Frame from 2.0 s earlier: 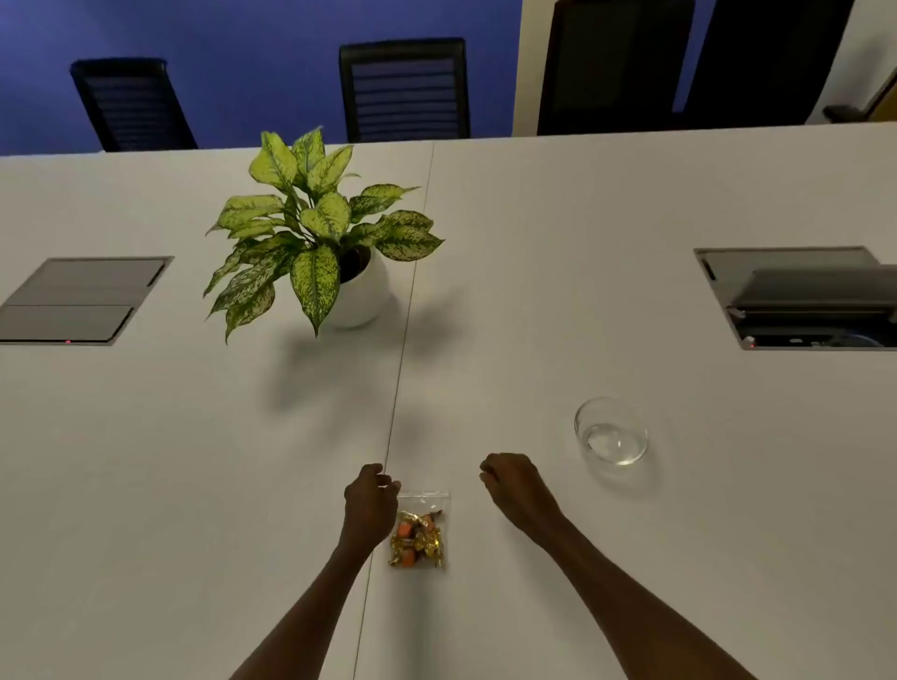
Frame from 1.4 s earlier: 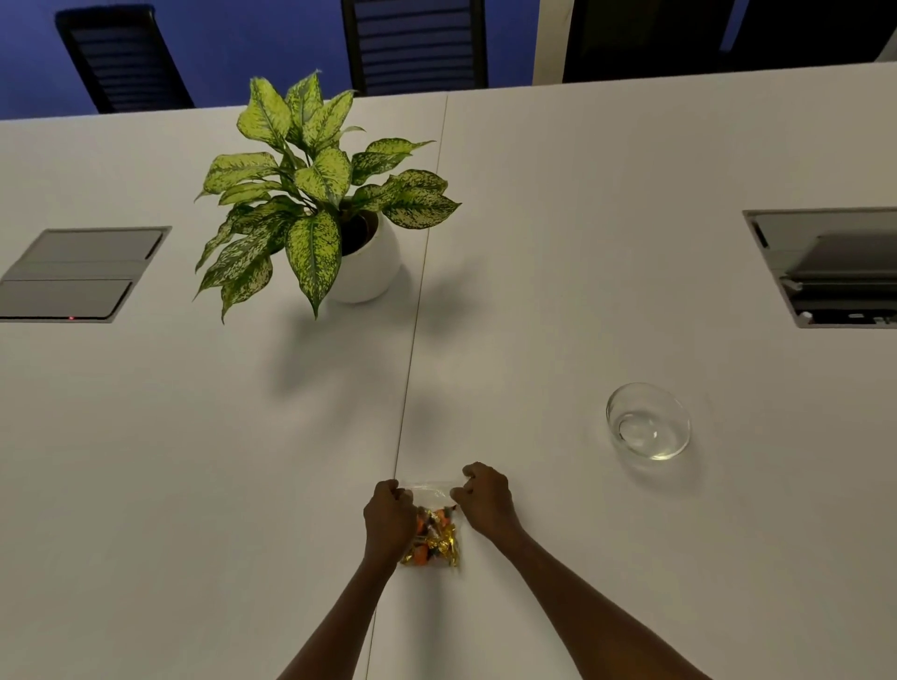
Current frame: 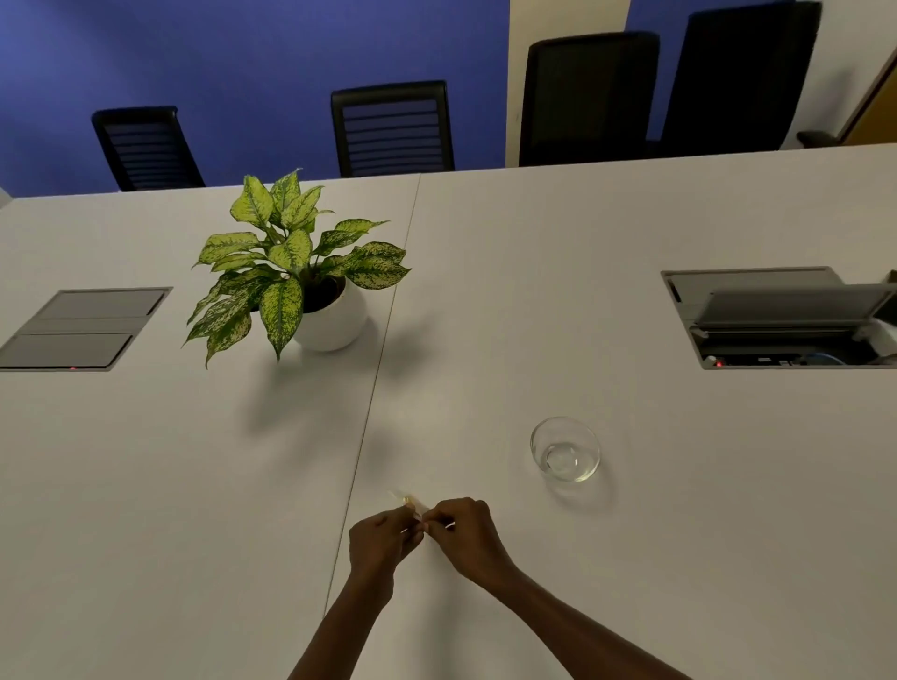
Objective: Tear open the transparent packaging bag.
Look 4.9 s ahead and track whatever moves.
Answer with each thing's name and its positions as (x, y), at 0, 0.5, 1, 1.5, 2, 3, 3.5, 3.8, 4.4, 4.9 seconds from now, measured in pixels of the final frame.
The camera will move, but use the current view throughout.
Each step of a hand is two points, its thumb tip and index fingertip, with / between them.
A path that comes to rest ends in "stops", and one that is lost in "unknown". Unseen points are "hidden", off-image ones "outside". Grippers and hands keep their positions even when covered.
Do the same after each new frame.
transparent plastic bag: (416, 510) (474, 464) (513, 449) (534, 433) (536, 427) (540, 415) (546, 415) (546, 418) (549, 423) (535, 424)
left hand: (414, 519)/(421, 524) (470, 459)/(480, 463) (504, 434)/(513, 435) (524, 413)/(538, 423) (530, 403)/(534, 412) (528, 393)/(544, 390) (528, 404)/(532, 396) (518, 406)/(529, 404) (528, 406)/(532, 403) (510, 405)/(518, 404)
right hand: (423, 518)/(420, 523) (473, 467)/(469, 460) (515, 431)/(514, 445) (536, 405)/(532, 418) (534, 405)/(528, 413) (540, 396)/(533, 402) (564, 404)/(555, 408) (579, 410)/(574, 418) (578, 408)/(575, 410) (536, 424)/(545, 443)

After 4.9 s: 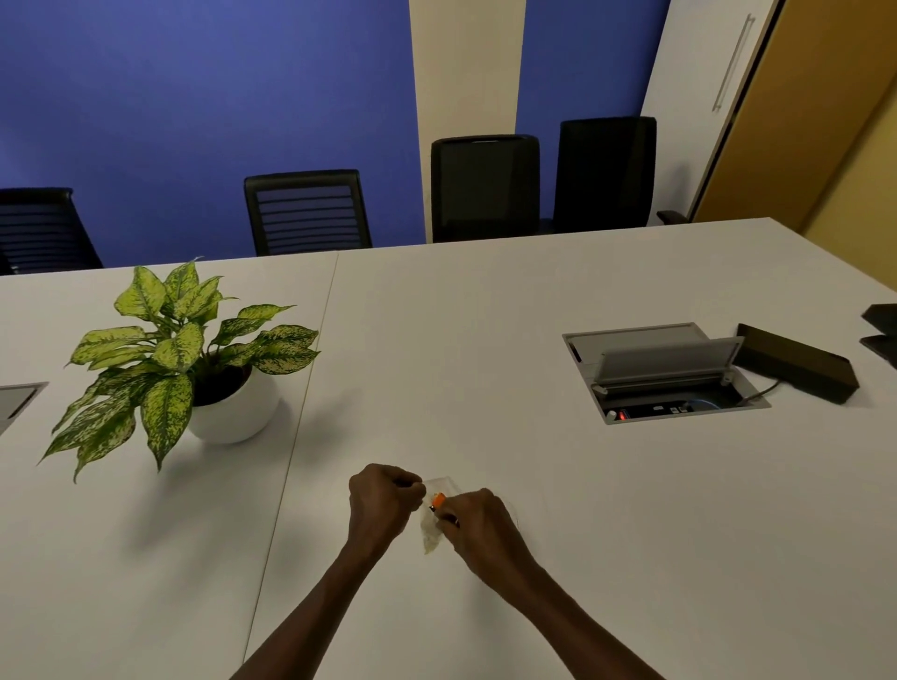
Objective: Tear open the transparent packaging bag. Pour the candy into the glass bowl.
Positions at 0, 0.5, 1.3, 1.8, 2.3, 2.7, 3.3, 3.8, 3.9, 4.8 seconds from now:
transparent plastic bag: (439, 512) (424, 513) (459, 542) (463, 536) (472, 535) (474, 531) (476, 523) (478, 521) (480, 518) (475, 486)
bunch of wrapped candies: (437, 506) (420, 526) (444, 553) (459, 542) (477, 538) stops
left hand: (416, 492)/(423, 490) (413, 505)/(428, 522) (430, 534)/(442, 538) (440, 536)/(445, 533) (443, 525)/(447, 527) (445, 508)/(445, 518) (454, 500)/(458, 502) (446, 494)/(449, 498) (441, 498)/(445, 502) (435, 491)/(445, 488)
right hand: (441, 510)/(452, 529) (438, 494)/(433, 494) (493, 525)/(490, 531) (499, 529)/(497, 537) (508, 535)/(505, 542) (515, 535)/(510, 543) (510, 535)/(508, 540) (511, 527)/(508, 531) (512, 525)/(508, 525) (488, 501)/(494, 488)

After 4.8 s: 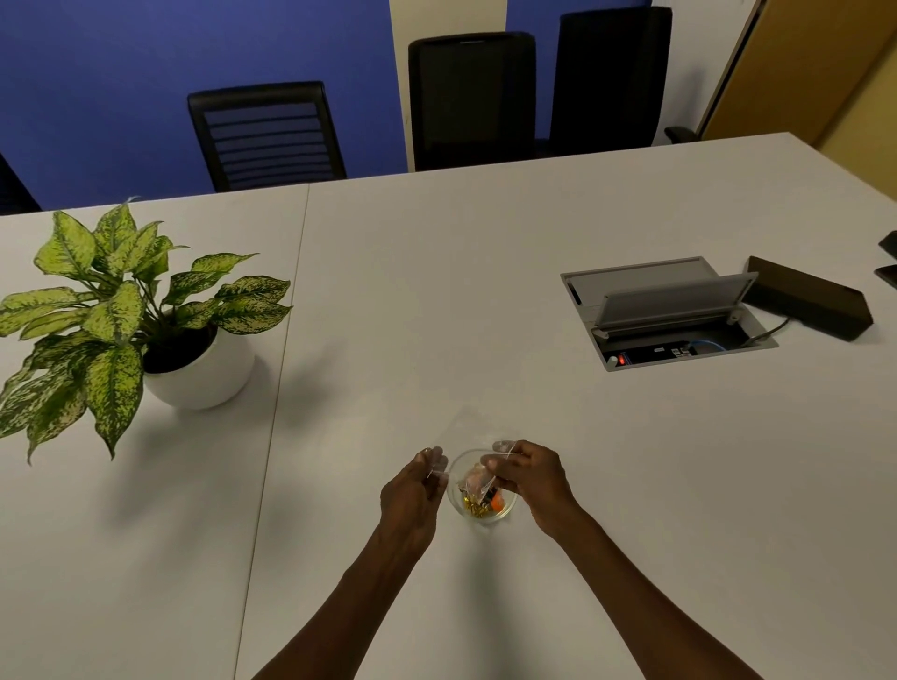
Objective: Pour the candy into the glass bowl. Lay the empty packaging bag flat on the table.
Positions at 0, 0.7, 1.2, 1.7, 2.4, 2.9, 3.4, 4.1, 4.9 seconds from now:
transparent plastic bag: (472, 451) (454, 434) (435, 442) (402, 451) (331, 539) (297, 580) (282, 598) (287, 594) (269, 593)
left hand: (430, 458)/(441, 455) (429, 442)/(428, 427) (415, 442)/(411, 427) (383, 471)/(377, 444) (303, 543)/(301, 519) (266, 583)/(266, 556) (261, 615)/(255, 582) (275, 642)/(269, 604) (314, 610)/(308, 576)
right hand: (487, 467)/(493, 452) (474, 473)/(500, 407) (463, 480)/(457, 428) (432, 468)/(428, 448) (372, 536)/(362, 513) (339, 578)/(333, 543) (312, 608)/(313, 562) (312, 624)/(312, 558) (360, 592)/(357, 545)

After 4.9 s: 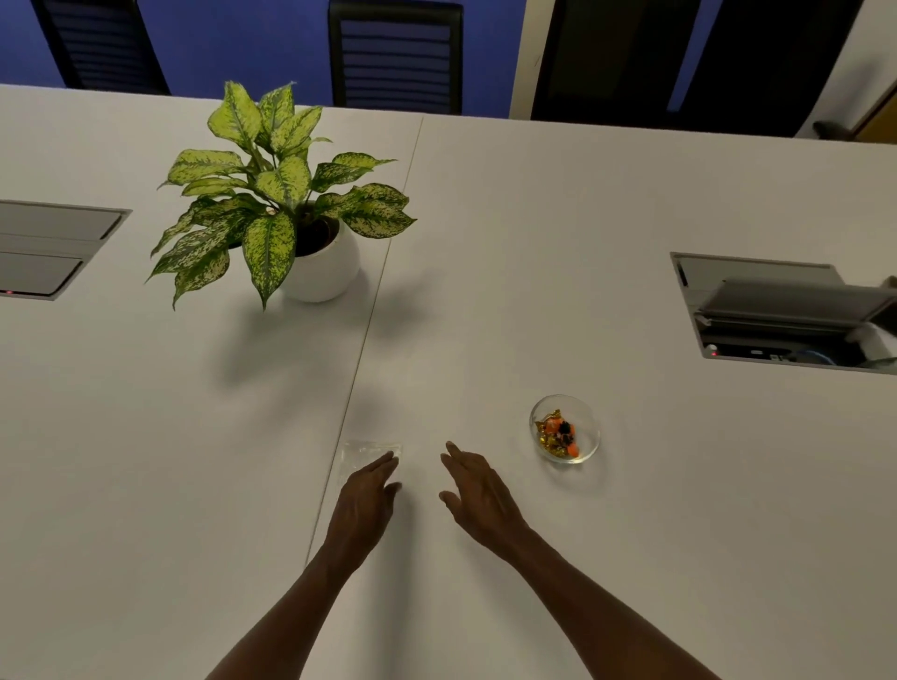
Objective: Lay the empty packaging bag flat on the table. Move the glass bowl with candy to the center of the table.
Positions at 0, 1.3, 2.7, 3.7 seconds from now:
transparent plastic bag: (367, 465) (390, 466) hidden hidden
bunch of wrapped candies: (558, 435) (564, 432) (519, 302) (519, 285)
small glass bowl: (565, 429) (568, 426) (521, 295) (521, 279)
left hand: (399, 493)/(396, 464) (537, 419)/(537, 419) (492, 296)/(493, 295) (487, 283)/(489, 294)
right hand: (444, 488)/(445, 449) (600, 431)/(612, 449) (549, 295)/(557, 307) (556, 282)/(560, 298)

